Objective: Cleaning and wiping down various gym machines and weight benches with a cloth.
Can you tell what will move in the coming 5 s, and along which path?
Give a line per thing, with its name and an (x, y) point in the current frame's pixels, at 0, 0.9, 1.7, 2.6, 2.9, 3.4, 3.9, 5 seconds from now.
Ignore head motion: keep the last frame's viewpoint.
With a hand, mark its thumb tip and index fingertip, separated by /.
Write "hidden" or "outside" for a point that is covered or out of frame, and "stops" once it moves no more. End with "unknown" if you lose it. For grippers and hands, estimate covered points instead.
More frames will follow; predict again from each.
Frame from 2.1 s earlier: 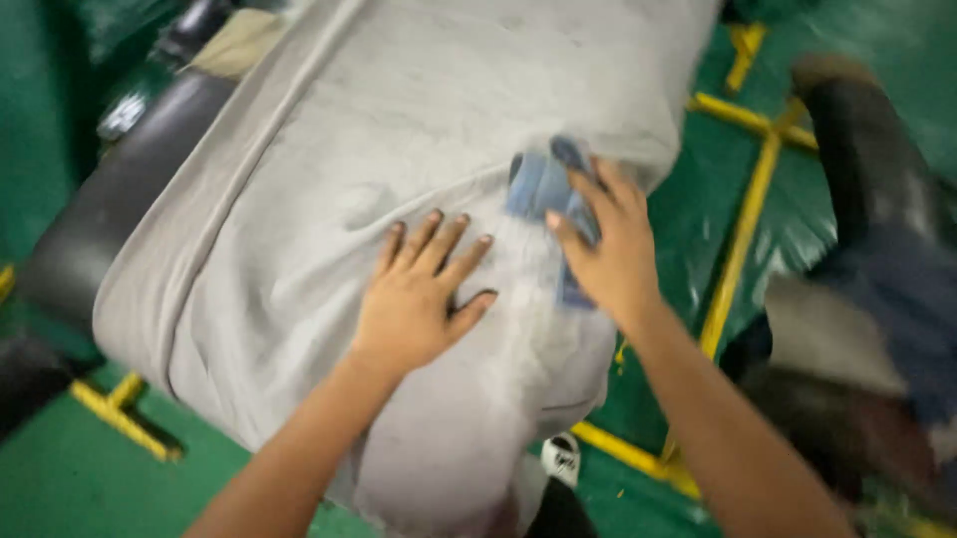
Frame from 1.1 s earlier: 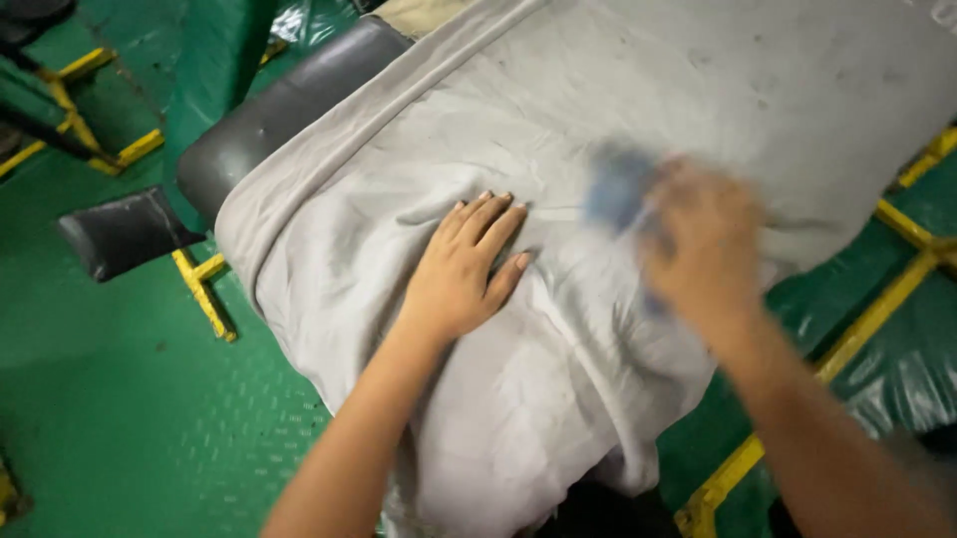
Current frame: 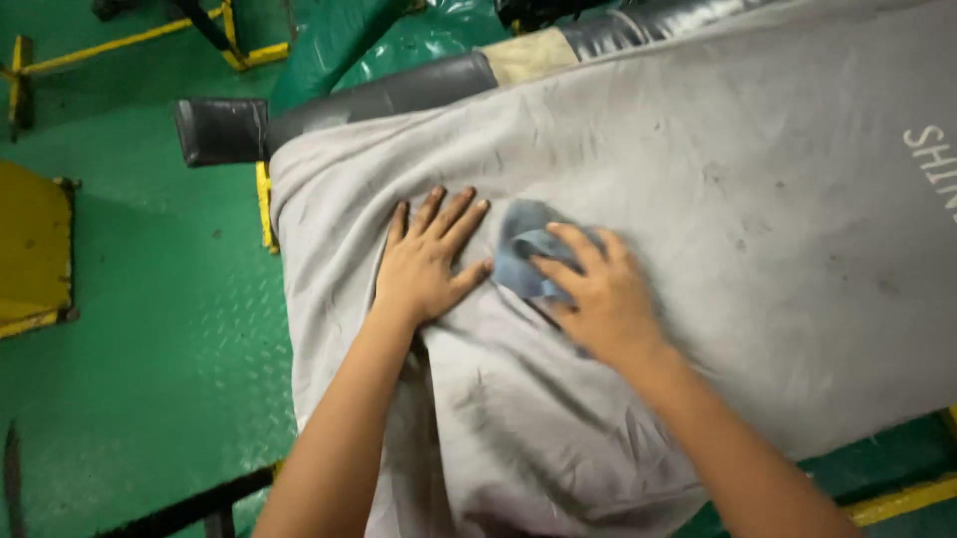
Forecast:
blue cleaning cloth: (538, 260) (706, 178) (596, 219) (607, 156) (539, 127) (528, 138) (573, 305) hidden
large grey printed sheet: (643, 262) (643, 262) (643, 262) (643, 262) (488, 220) (483, 270) (483, 338) outside
left hand: (489, 265)/(484, 202) (498, 267)/(458, 221) (404, 264)/(366, 225) (358, 305)/(312, 265) (364, 290)/(312, 258) (349, 278)/(311, 245) (395, 251)/(401, 221) outside
right hand: (556, 298)/(545, 256) (683, 207)/(706, 179) (587, 257)/(603, 222) (595, 181)/(631, 117) (534, 149)/(555, 88) (527, 145)/(547, 96) (551, 324)/(598, 289) outside

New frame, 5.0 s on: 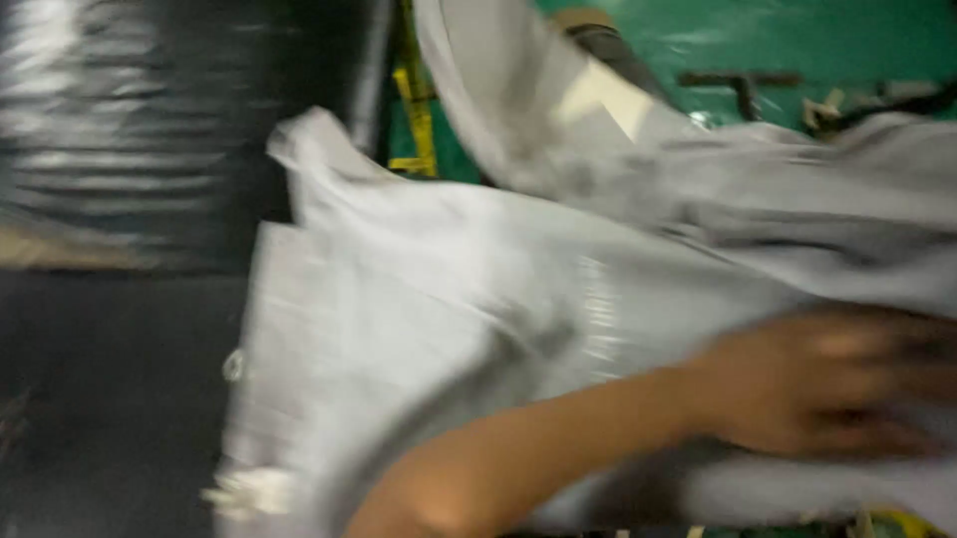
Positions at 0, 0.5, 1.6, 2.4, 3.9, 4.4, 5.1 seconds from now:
blue cleaning cloth: hidden (451, 270) (397, 301) (345, 270) (457, 385) (465, 412) (427, 446)
large grey printed sheet: (598, 284) (443, 248) (680, 388) (680, 388) hidden hidden hidden
left hand: (887, 429)/(928, 357) (388, 253)/(366, 221) (249, 256)/(233, 226) (285, 343)/(267, 296) (443, 459)/(474, 395) (419, 466)/(464, 422) (387, 471)/(447, 436)
right hand: (820, 310)/(846, 278) (463, 290)/(469, 247) (423, 335)/(402, 282) (324, 322)/(296, 268) (418, 391)/(441, 326) (416, 401)/(461, 352) (398, 413)/(455, 381)

